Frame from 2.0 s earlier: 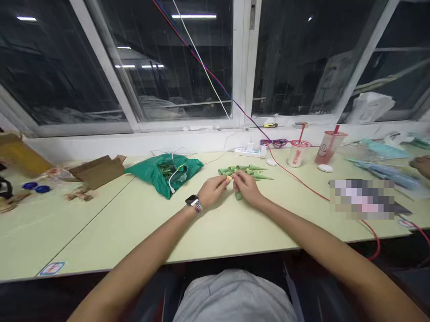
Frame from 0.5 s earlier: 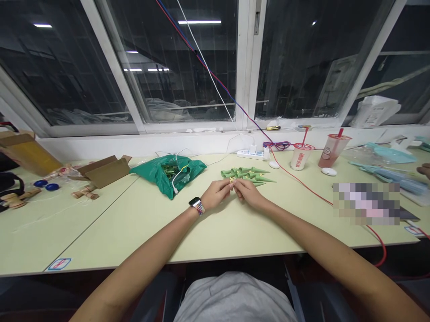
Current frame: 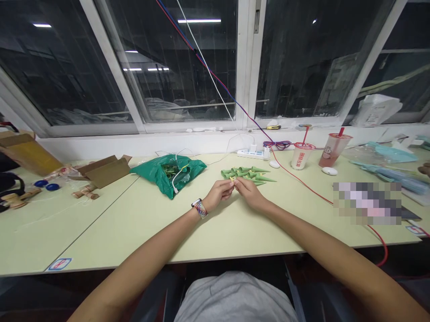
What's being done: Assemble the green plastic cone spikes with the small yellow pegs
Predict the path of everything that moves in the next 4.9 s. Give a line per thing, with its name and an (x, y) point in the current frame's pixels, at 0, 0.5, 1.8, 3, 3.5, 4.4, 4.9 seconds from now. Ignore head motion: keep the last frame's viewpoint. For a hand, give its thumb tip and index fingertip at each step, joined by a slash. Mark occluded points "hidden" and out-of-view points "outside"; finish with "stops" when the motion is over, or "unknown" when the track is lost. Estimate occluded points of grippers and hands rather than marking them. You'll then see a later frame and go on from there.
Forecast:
small yellow peg: (232, 180) hidden (231, 179) (230, 180) (220, 174) (197, 192) hidden
small yellow peg: hidden hidden (234, 179) (233, 180) (234, 182) (207, 195) (206, 195)
left hand: (236, 182)/(228, 191) (232, 177)/(224, 188) (232, 179)/(229, 188) (230, 176)/(226, 188) (222, 173)/(220, 176) (194, 193)/(196, 192) (196, 193)/(198, 193)
right hand: (234, 180)/(239, 190) (233, 179)/(237, 187) (235, 177)/(239, 187) (235, 180)/(238, 187) (233, 183)/(234, 186) (209, 197)/(209, 197) (208, 195)/(206, 195)

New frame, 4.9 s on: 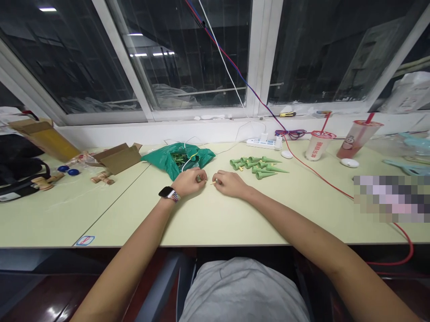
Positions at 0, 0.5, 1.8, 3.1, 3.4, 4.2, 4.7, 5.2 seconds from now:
small yellow peg: hidden hidden (241, 171) (218, 156) (224, 161) (231, 168) (242, 178) (248, 178)
left hand: (204, 181)/(206, 181) (203, 180)/(204, 179) (247, 169)/(242, 177) (220, 155)/(219, 164) (227, 161)/(224, 167) (236, 167)/(232, 174) (244, 180)/(242, 181) (247, 182)/(246, 181)
right hand: (217, 183)/(214, 183) (231, 172)/(227, 169) (245, 169)/(249, 172) (282, 145)/(279, 148) (262, 180)/(257, 177) (264, 186)/(255, 184) (250, 175)/(254, 181) (248, 176)/(254, 183)

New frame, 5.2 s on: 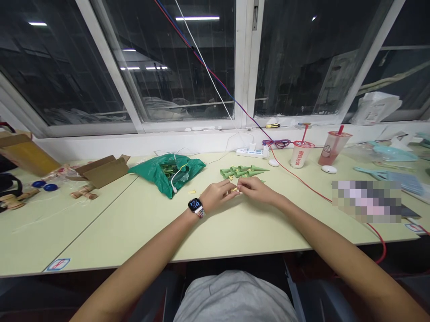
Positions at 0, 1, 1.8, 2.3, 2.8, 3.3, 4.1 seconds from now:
left hand: (237, 192)/(236, 191) (233, 186)/(231, 192) (236, 181)/(228, 193) (235, 182)/(232, 190) (235, 180)/(232, 188) (234, 180)/(233, 186) (235, 182)/(235, 179)

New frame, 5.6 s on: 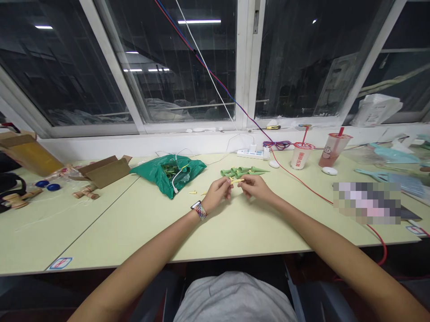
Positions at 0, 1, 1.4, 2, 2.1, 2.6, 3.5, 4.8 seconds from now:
green plastic cone spike: hidden hidden hidden (260, 191) (260, 191) (260, 191) (253, 192) (269, 183)
small yellow peg: (236, 182) (239, 177) (237, 185) (225, 197) (220, 198) (187, 201) hidden (192, 197)
left hand: (234, 180)/(232, 188) (203, 198)/(201, 199) (214, 194)/(216, 186) (226, 203)/(227, 198) (221, 203)/(220, 198) (191, 194)/(184, 198) (192, 198)/(193, 199) (246, 184)/(250, 181)
right hand: (238, 184)/(241, 187) (240, 181)/(243, 185) (235, 189)/(240, 193) (229, 203)/(231, 206) (229, 204)/(232, 206) (234, 198)/(237, 203) (249, 185)/(250, 181) (270, 186)/(265, 177)

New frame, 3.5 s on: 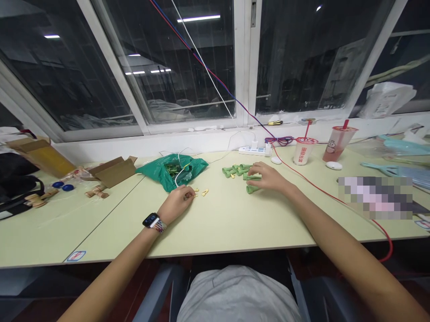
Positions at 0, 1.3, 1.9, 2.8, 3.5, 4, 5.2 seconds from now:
green plastic cone spike: (253, 189) (269, 179) (268, 179) hidden (267, 179) stops
green plastic cone spike: hidden (255, 178) (244, 188) (245, 186) (239, 188) (237, 189) (235, 187)
left hand: (194, 195)/(195, 197) (247, 181)/(251, 178) (233, 189)/(240, 189) (236, 187)/(245, 182) (235, 182)/(240, 174) (240, 176)/(242, 176) (241, 178)/(239, 180)
right hand: (250, 182)/(250, 178) (272, 182)/(266, 173) (272, 181)/(266, 174) (253, 184)/(249, 182) (242, 180)/(244, 184) (242, 182)/(243, 184) (244, 185)/(242, 185)

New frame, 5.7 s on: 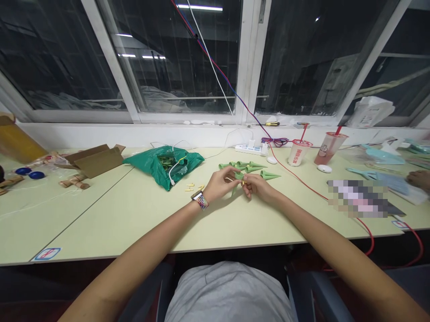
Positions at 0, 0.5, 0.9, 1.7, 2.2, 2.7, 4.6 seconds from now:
green plastic cone spike: (236, 183) (242, 185) (246, 175) (268, 188) hidden hidden (266, 181)
small yellow peg: (243, 182) (245, 177) (250, 169) (283, 155) (281, 154) (280, 155) hidden
left hand: (241, 181)/(241, 173) (244, 175)/(240, 176) (247, 179)/(244, 171) (267, 190)/(265, 184) (272, 185)/(269, 178) (276, 180)/(272, 172) (234, 168)/(230, 178)
right hand: (243, 179)/(245, 185) (243, 178)/(247, 183) (248, 174)/(254, 179) (282, 150)/(284, 158) (282, 152)/(283, 157) (281, 152)/(283, 158) (233, 165)/(238, 177)

